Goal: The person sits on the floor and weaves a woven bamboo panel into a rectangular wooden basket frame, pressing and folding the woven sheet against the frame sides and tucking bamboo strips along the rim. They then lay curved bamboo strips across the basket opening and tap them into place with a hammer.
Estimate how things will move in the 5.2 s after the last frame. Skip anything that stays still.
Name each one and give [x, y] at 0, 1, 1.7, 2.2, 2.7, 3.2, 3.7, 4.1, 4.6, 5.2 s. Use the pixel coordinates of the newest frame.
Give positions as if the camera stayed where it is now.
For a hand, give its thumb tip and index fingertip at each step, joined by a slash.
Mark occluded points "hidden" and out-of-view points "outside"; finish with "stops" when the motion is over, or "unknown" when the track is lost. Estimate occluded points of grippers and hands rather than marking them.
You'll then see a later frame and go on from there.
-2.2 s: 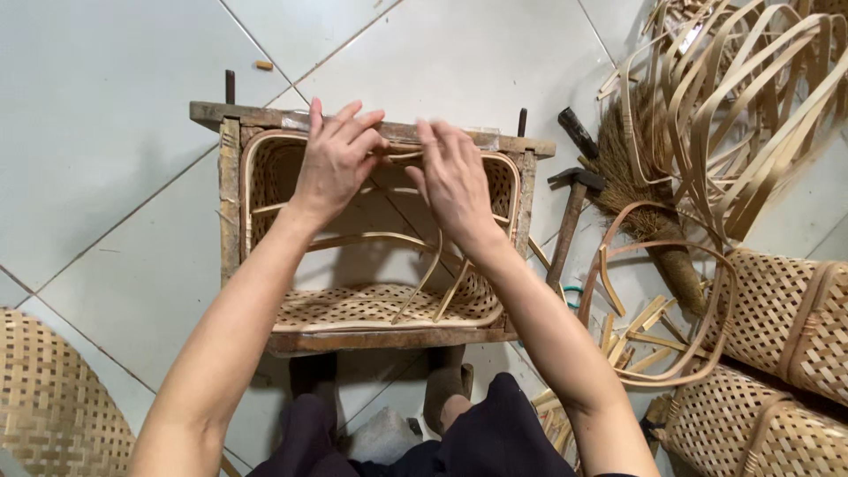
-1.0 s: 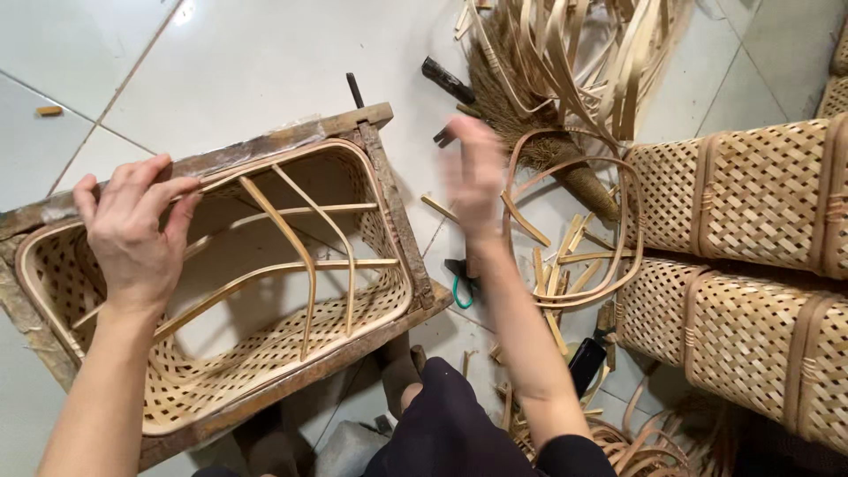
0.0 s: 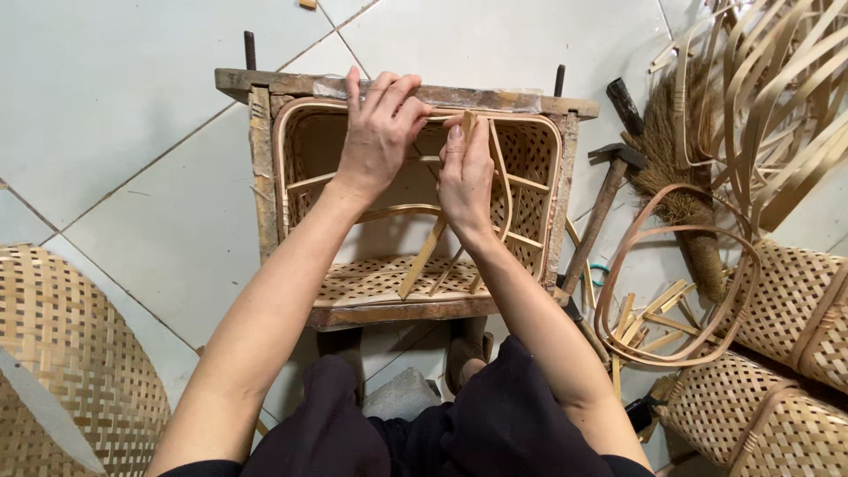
wooden frame with woven basket: [411, 205] [411, 205] [411, 205] [411, 205] [411, 205] [411, 205] [411, 205] [411, 205] [411, 205] [413, 183]
wooden-handled hammer: [607, 195] [607, 195] [607, 195] [607, 195] [607, 195] [607, 195] [607, 195] [607, 195] [626, 172] [343, 110]
thin bamboo strip: [439, 228] [464, 237] [448, 234] [450, 197] [450, 197] [450, 197] [450, 197] [450, 197] [450, 197] [443, 161]
thin bamboo strip: [579, 252] [579, 252] [579, 252] [568, 232] [438, 225] [420, 223] [425, 216] [417, 202] [417, 202] [418, 189]
left hand: [424, 117]/[420, 111] [423, 111]/[417, 107] [397, 123]/[402, 118] [352, 121]/[344, 113] [373, 112]/[361, 107] [381, 111]/[368, 103] [375, 109]/[365, 103] [352, 127]/[377, 103] [300, 152]/[293, 108] [300, 249]/[272, 201]
right hand: [458, 124]/[450, 123] [439, 138]/[444, 133] [432, 166]/[437, 126] [571, 185]/[573, 186] [476, 106]/[462, 103] [405, 125]/[405, 130] [396, 135]/[407, 134] [562, 163]/[566, 141] [601, 213]/[616, 200] [413, 157]/[389, 111]

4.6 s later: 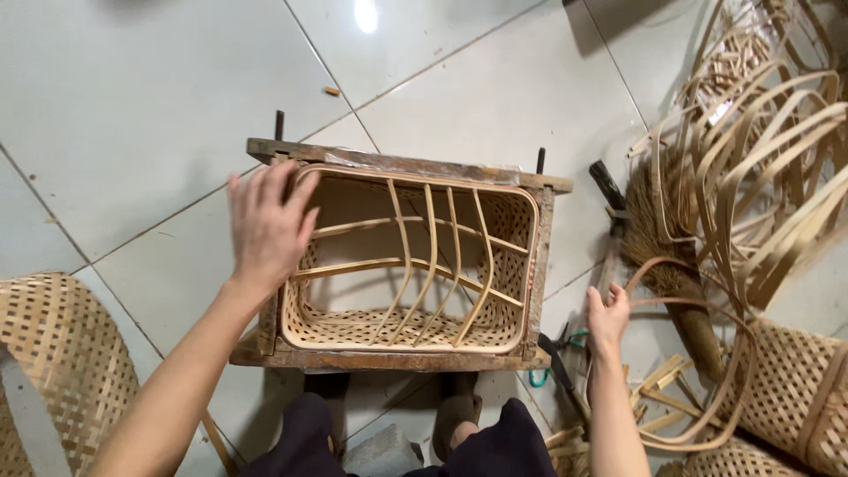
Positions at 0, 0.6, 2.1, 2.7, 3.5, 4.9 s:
wooden frame with woven basket: [408, 258] [405, 247] [406, 257] [401, 255] [412, 244] [413, 240]
wooden-handled hammer: [613, 249] [347, 182] [574, 241] [571, 348] [448, 363] [413, 181]
thin bamboo strip: [433, 258] [433, 229] [437, 258] [435, 257] [438, 247] [442, 239]
thin bamboo strip: [405, 258] [411, 253] [414, 257] [411, 256] [416, 247] [420, 240]
left hand: [310, 214]/[309, 178] [299, 302]/[280, 256] [290, 320]/[271, 278] [285, 317]/[270, 277] [293, 306]/[276, 268] [304, 297]/[284, 265]
right hand: [594, 287]/[608, 275] [408, 224]/[389, 184] [569, 296]/[589, 266] [568, 386]/[583, 361] [498, 393]/[482, 367] [460, 228]/[449, 187]

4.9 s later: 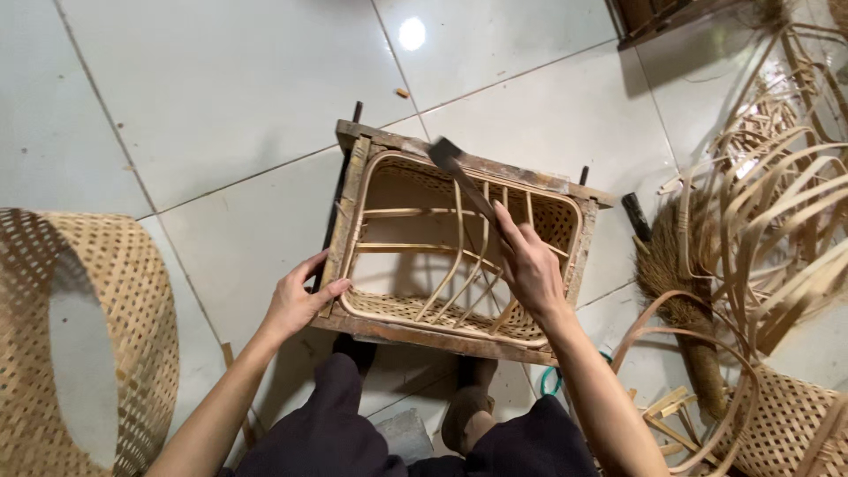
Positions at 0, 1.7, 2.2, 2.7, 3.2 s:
wooden frame with woven basket: [457, 245] [122, 62] [20, 20] stops
wooden-handled hammer: [470, 189] [524, 300] stops
thin bamboo strip: [484, 248] [138, 55] [32, 4] stops
thin bamboo strip: [461, 246] [111, 45] outside stops
woven bamboo panel loop: [82, 344] [82, 344] [82, 344] [79, 391] [27, 438]
left hand: [343, 284]/[324, 252] [273, 216]/[274, 169] [130, 312]/[52, 281] [171, 380]/[156, 372] [179, 227]/[146, 190]
right hand: [501, 240]/[499, 201] [576, 299]/[586, 294] [553, 250]/[564, 245] [538, 235]/[547, 231] [506, 242]/[511, 240]

